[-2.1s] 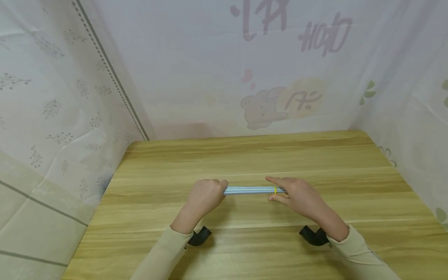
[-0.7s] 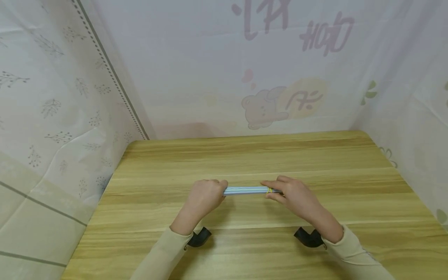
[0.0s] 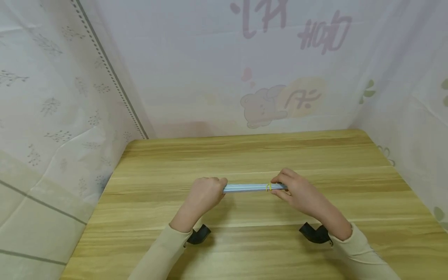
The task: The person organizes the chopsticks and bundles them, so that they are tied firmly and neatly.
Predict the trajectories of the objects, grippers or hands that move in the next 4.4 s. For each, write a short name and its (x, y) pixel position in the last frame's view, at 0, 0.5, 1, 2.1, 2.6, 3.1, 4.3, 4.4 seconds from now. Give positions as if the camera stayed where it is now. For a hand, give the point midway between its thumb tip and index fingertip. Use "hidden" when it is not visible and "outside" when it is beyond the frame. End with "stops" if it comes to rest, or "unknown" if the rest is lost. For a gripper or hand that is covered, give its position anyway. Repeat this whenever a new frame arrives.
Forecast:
right hand: (267, 190) (263, 193) (258, 193) (262, 195) (258, 194) (251, 191) (257, 194) (256, 195)

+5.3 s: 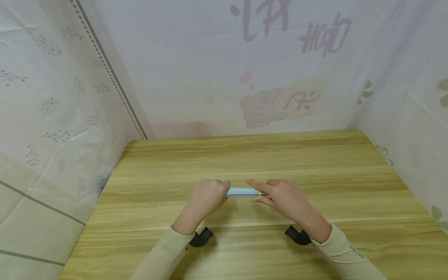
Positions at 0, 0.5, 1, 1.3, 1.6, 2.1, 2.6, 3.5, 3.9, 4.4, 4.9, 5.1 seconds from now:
yellow rubber band: (260, 193) (259, 191) (258, 191) (256, 190) (255, 190) (253, 191) (252, 190) (248, 190) (251, 192) (251, 193) (252, 196) (251, 198)
right hand: (246, 193) (257, 197) (252, 196) (249, 194) (247, 194) (243, 194) (251, 195) (261, 195) (264, 196) (266, 197) (268, 200) (269, 202)

